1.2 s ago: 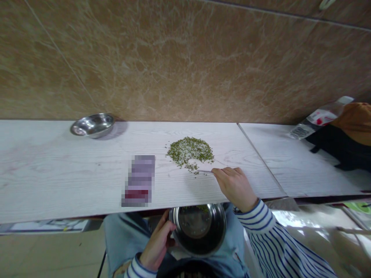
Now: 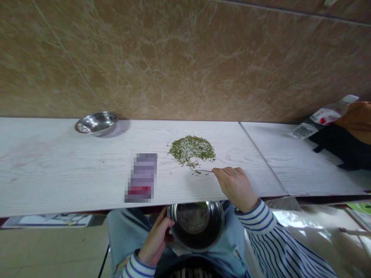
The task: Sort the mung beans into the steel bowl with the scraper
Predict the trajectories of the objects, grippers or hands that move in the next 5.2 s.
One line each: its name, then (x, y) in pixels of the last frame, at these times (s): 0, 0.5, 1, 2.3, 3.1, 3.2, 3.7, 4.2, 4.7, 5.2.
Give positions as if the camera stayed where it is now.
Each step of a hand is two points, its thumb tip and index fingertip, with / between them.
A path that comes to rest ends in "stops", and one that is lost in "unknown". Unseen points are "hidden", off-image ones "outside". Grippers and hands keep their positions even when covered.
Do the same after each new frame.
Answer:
large steel bowl: (197, 225) (196, 225) (195, 225) (193, 225) (191, 225) (191, 225) (190, 225) (189, 225) (191, 225) (196, 227)
thin metal scraper: (205, 171) (206, 170) (204, 168) (199, 169) (194, 164) (194, 165) (192, 169) (185, 169) (191, 183) (201, 174)
left hand: (174, 220)/(174, 205) (173, 220)/(174, 205) (172, 221)/(172, 205) (170, 221)/(171, 206) (168, 221)/(168, 205) (167, 222)/(168, 206) (167, 221)/(168, 205) (166, 221)/(167, 205) (167, 221)/(169, 205) (172, 223)/(174, 207)
right hand: (219, 175)/(213, 172) (218, 174)/(212, 171) (216, 172)/(211, 170) (209, 172)/(205, 169) (204, 168)/(200, 165) (204, 168)/(200, 166) (203, 170)/(199, 167) (196, 170)/(192, 169) (203, 178)/(197, 180) (213, 178)/(208, 175)

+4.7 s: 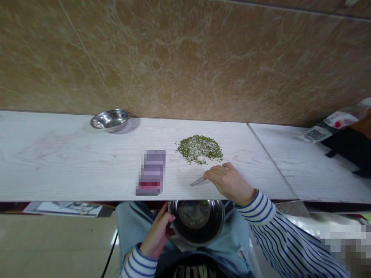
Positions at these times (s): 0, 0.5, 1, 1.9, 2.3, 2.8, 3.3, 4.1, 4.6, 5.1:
large steel bowl: (197, 222) (202, 224) (205, 226) (203, 226) (204, 226) (202, 227) (193, 226) (194, 221) (194, 217) (196, 218)
thin metal scraper: (198, 181) (209, 172) (222, 170) (200, 187) (201, 199) (208, 184) (192, 203) (192, 167) (194, 152) (200, 148)
left hand: (174, 216)/(175, 201) (179, 218)/(181, 203) (183, 221)/(184, 204) (179, 223)/(182, 208) (182, 223)/(184, 207) (178, 224)/(181, 208) (170, 226)/(173, 210) (172, 214)/(173, 200) (172, 206)/(174, 200) (174, 207)/(176, 203)
right hand: (211, 176)/(204, 178) (220, 177)/(215, 174) (232, 178)/(228, 173) (213, 192)/(206, 186) (214, 202)/(206, 197) (219, 190)/(213, 183) (205, 207)/(197, 202) (202, 170)/(198, 166) (202, 153)/(199, 151) (208, 151)/(204, 148)

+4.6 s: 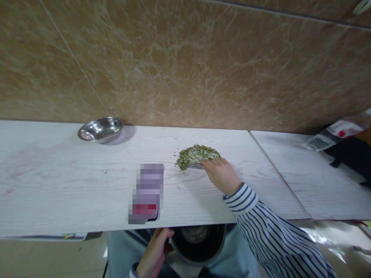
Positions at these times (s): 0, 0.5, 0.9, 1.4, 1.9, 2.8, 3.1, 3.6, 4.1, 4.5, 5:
large steel bowl: (197, 243) (199, 245) (202, 246) (203, 247) stops
thin metal scraper: (196, 166) (202, 162) (207, 165) (211, 173) (213, 181) (221, 192) (219, 194) (219, 185) (218, 189) (215, 190) (214, 194)
pile of mung beans and rice: (198, 156) (198, 159) (199, 161) stops
left hand: (172, 230)/(174, 222) (174, 232)/(176, 226) (176, 234)/(177, 228) (177, 235)/(179, 224) (180, 237)/(180, 221) (182, 240)/(182, 221) (182, 240)/(182, 220) (180, 240)/(179, 220) (180, 241)/(179, 222) (179, 241)/(178, 221) (179, 242)/(180, 224)
right hand: (205, 167)/(201, 164) (211, 165)/(207, 161) (217, 170)/(212, 165) (222, 178)/(216, 173) (227, 186)/(220, 180) (237, 200)/(228, 193) (235, 201)/(227, 195) (234, 194)/(226, 187) (231, 195)/(224, 189) (229, 196)/(222, 191) (229, 200)/(222, 195)

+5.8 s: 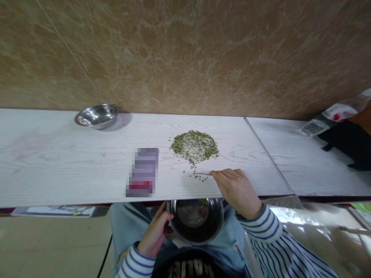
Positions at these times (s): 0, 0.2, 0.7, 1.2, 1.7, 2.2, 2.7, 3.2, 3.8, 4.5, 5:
thin metal scraper: (203, 174) (202, 176) (202, 172) (205, 165) (204, 171) (204, 169) (203, 174) (202, 173) (199, 171) (200, 167) (200, 168)
right hand: (217, 179)/(210, 174) (216, 180)/(209, 176) (215, 178)/(208, 173) (219, 170)/(212, 166) (218, 177)/(211, 171) (217, 174)/(210, 169) (217, 178)/(210, 174) (215, 178)/(208, 174) (212, 176)/(206, 171) (213, 171)/(206, 166) (213, 173)/(206, 168)

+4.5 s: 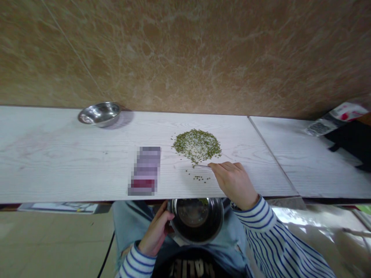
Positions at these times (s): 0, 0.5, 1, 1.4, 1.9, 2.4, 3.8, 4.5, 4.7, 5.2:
thin metal scraper: (202, 166) (202, 167) (204, 166) (207, 164) (202, 165) (200, 167) (193, 174) (197, 184) (205, 168) (201, 177)
left hand: (173, 214)/(174, 199) (174, 215)/(175, 199) (174, 215)/(175, 199) (174, 214)/(175, 199) (172, 214)/(173, 199) (171, 215)/(173, 200) (170, 215)/(172, 200) (173, 217)/(175, 202) (175, 218)/(177, 202) (173, 222)/(176, 205)
right hand: (216, 171)/(209, 166) (216, 172)/(208, 167) (218, 172)/(211, 166) (220, 169)/(214, 164) (214, 169)/(208, 164) (213, 170)/(206, 166) (206, 173)/(200, 171) (208, 177)/(202, 179) (218, 173)/(212, 169) (214, 186)/(207, 179)

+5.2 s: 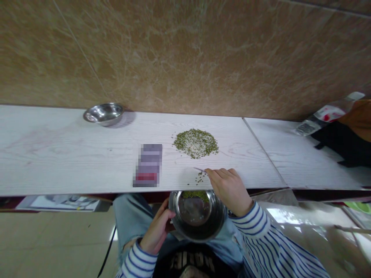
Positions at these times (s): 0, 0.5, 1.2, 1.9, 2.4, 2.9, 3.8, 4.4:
large steel bowl: (197, 215) (195, 217) (192, 220) (194, 212) (194, 209) (194, 208) (202, 209) (204, 210)
thin metal scraper: (200, 170) (192, 185) (204, 183) (218, 167) (205, 158) (196, 148) (215, 144) (215, 151)
left hand: (174, 212)/(177, 197) (172, 217)/(174, 203) (169, 222)/(172, 207) (173, 210)/(174, 197) (172, 202)/(172, 192) (174, 200)/(175, 195) (181, 201)/(182, 195) (183, 202)/(184, 195)
right hand: (212, 178)/(206, 172) (204, 190)/(197, 184) (218, 189)/(211, 182) (228, 172)/(225, 168) (213, 160)/(211, 159) (204, 148)/(202, 148) (222, 145)/(221, 145) (224, 154)/(221, 152)

